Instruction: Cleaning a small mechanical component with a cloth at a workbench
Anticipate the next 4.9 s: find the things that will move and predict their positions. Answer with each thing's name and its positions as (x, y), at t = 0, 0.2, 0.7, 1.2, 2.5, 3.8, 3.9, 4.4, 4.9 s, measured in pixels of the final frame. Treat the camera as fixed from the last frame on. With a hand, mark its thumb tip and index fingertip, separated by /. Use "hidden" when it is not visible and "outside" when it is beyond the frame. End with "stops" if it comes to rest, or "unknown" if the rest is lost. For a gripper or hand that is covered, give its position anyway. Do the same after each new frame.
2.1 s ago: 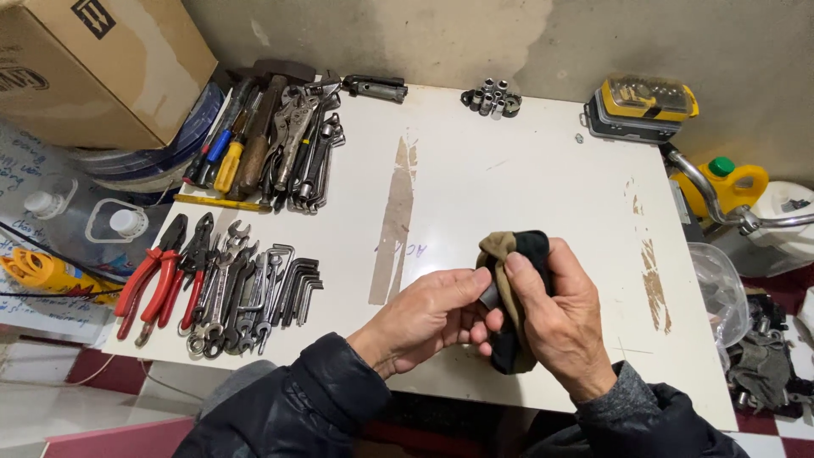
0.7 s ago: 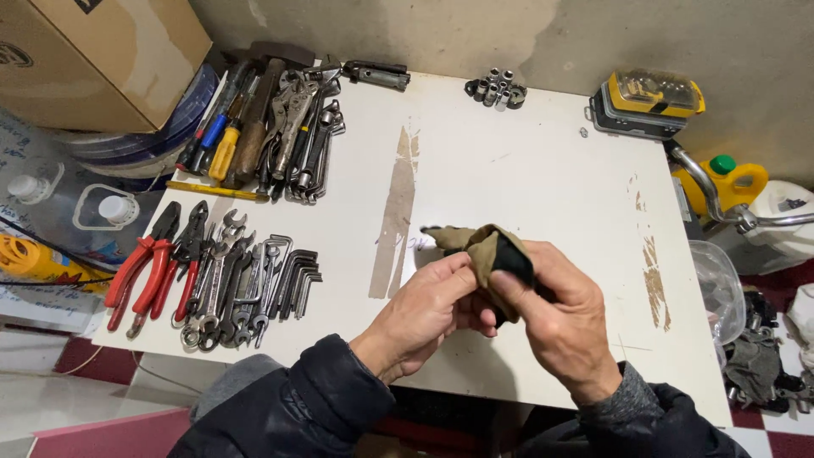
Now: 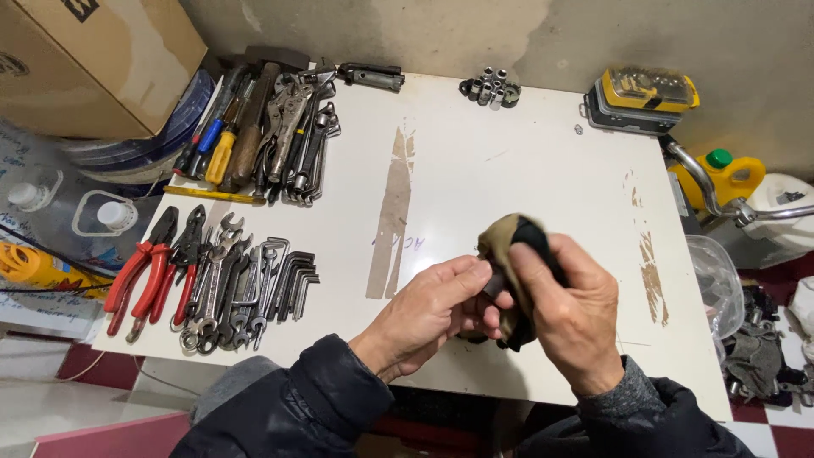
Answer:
olive and black cloth: (515, 270) (509, 259) (514, 272) (497, 295) (512, 307) (514, 291) (501, 296) (504, 298) (496, 307)
small dark metal socket: (493, 286) (483, 265) (494, 284) hidden hidden (477, 266) (473, 265) (474, 268) (472, 258)
left hand: (488, 263)/(501, 295) (473, 256)/(487, 273) (490, 269)/(506, 282) (490, 277)/(482, 290) (501, 297)/(487, 296) (473, 258)/(488, 274) (473, 257)/(485, 275) (472, 260)/(483, 269) (471, 257)/(484, 263)
right hand: (517, 253)/(510, 244) (525, 265)/(525, 230) (524, 253)/(511, 242) (503, 255)/(485, 267) (505, 261)/(507, 290) (517, 269)/(503, 239) (500, 285)/(492, 261) (504, 280)/(503, 258) (475, 291)/(475, 279)

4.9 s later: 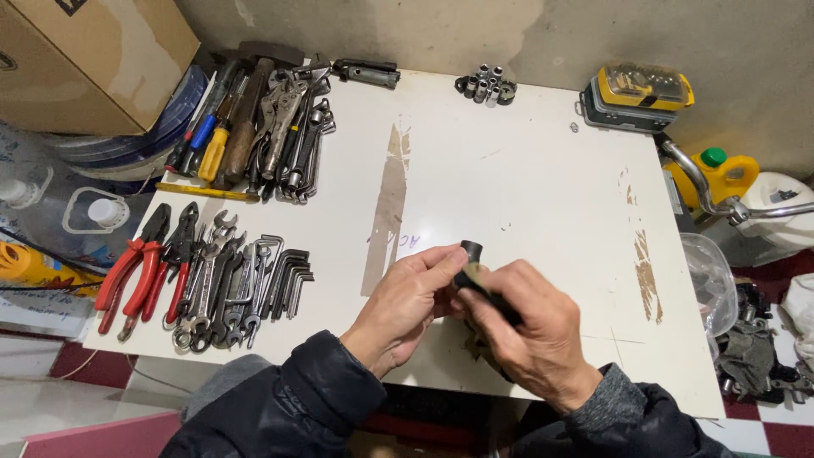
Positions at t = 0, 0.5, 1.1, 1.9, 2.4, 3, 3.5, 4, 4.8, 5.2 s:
olive and black cloth: (491, 305) (488, 301) (515, 267) (498, 290) (486, 290) (482, 295) (497, 295) (503, 294) (497, 301) (490, 301)
small dark metal socket: (468, 256) (476, 265) (485, 277) (469, 258) hidden hidden (477, 264) (475, 266) (481, 270) (477, 266)
left hand: (467, 255)/(479, 261) (472, 262)/(487, 272) (478, 265)/(470, 242) (455, 243)/(480, 245) (463, 254)/(475, 265) (470, 266)/(482, 266) (470, 259)/(484, 259) (466, 260)/(481, 255) (473, 264)/(494, 262) (468, 260)/(484, 256)
right hand: (470, 289)/(471, 277) (485, 266)/(489, 268) (559, 229)/(544, 233) (501, 289)/(508, 274) (475, 292)/(475, 270) (481, 301)/(474, 280) (504, 274)/(507, 243) (510, 269)/(520, 246) (498, 268)/(503, 246) (494, 264)/(494, 248)

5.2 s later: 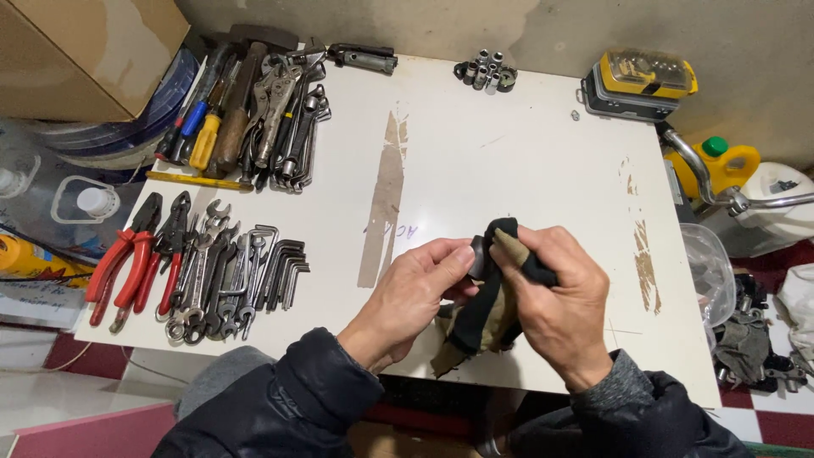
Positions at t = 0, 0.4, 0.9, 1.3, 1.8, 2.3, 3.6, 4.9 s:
olive and black cloth: (491, 293) (492, 294) (481, 297) (475, 297) (473, 302) (478, 300) (482, 299) (484, 295)
small dark metal socket: (477, 257) (479, 260) (468, 266) (470, 254) (472, 240) (472, 243) (474, 254) (477, 256)
right hand: (495, 256)/(496, 239) (496, 256)/(505, 235) (481, 268)/(496, 235) (478, 266)/(477, 249) (483, 273)/(482, 257) (489, 266)/(491, 259) (491, 262)/(492, 255) (496, 258)/(497, 248)

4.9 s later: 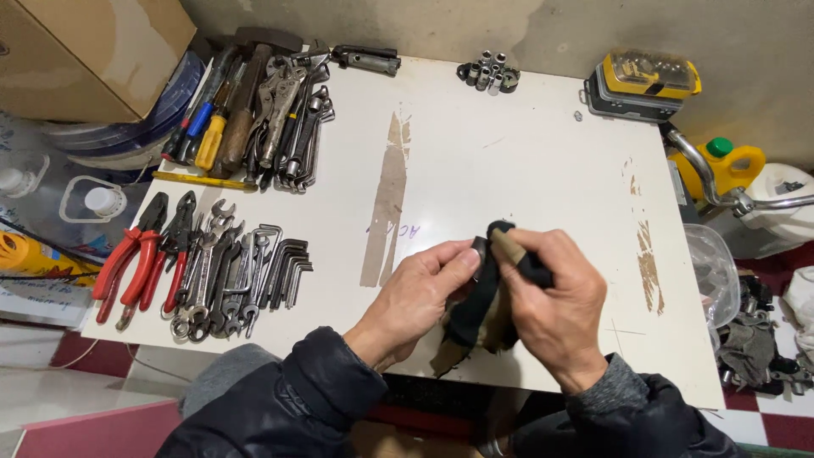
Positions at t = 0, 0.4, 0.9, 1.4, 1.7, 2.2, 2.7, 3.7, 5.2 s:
small dark metal socket: (478, 254) (474, 249) (481, 257) (473, 255) (472, 254) (479, 266) (476, 273) hidden hidden
left hand: (474, 254)/(495, 247) (469, 252)/(488, 247) (476, 256)/(493, 253) (474, 259)/(488, 258) (474, 261)/(488, 253) (474, 259)/(487, 258) (472, 260)/(493, 263) (478, 261)/(500, 262) (474, 257)/(495, 257)

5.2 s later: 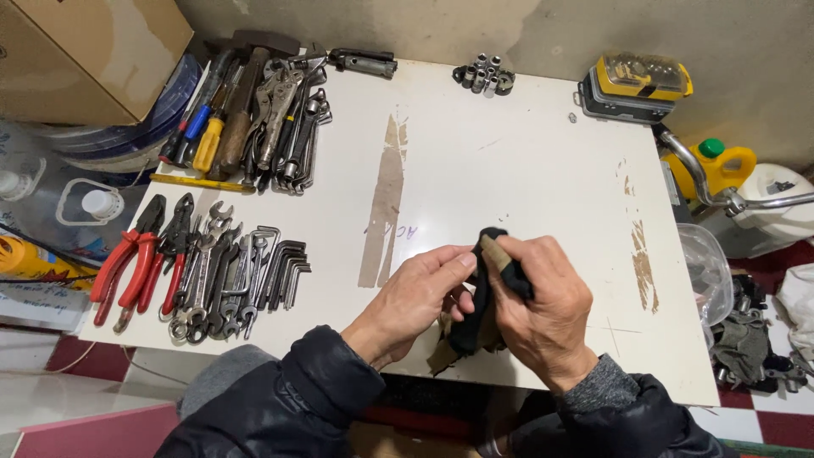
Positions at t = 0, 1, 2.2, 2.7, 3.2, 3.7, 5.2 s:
left hand: (471, 256)/(491, 256) (458, 248)/(476, 249) (467, 254)/(485, 256) (460, 248)/(480, 243) (456, 244)/(478, 234) (455, 243)/(475, 234) (456, 247)/(476, 253)
right hand: (485, 257)/(489, 248) (475, 269)/(476, 261) (475, 259)/(476, 248) (470, 271)/(471, 258) (469, 267)/(470, 258) (466, 258)/(469, 248) (463, 271)/(467, 258)

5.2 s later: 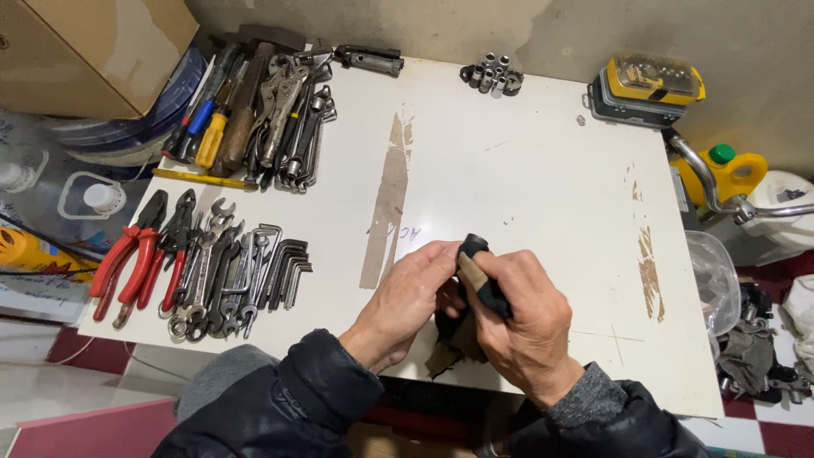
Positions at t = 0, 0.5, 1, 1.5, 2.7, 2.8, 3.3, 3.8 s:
olive and black cloth: (469, 300) (485, 296) (481, 299) (477, 299) (480, 293) (481, 290) (488, 285) (485, 298)
small dark metal socket: (473, 246) (471, 251) (468, 256) (465, 262) (473, 253) (470, 248) (463, 254) (472, 268)
left hand: (459, 248)/(479, 254) (470, 255)/(487, 253) (470, 256)/(489, 254) (461, 250)/(483, 253) (472, 261)/(472, 247) (469, 258)/(465, 248) (467, 259)/(460, 248) (480, 272)/(477, 250)
right hand: (466, 273)/(471, 260) (490, 252)/(491, 246) (483, 262)/(485, 256) (479, 265)/(481, 255) (496, 243)/(489, 224) (504, 240)/(498, 220) (526, 244)/(487, 229) (496, 283)/(487, 244)

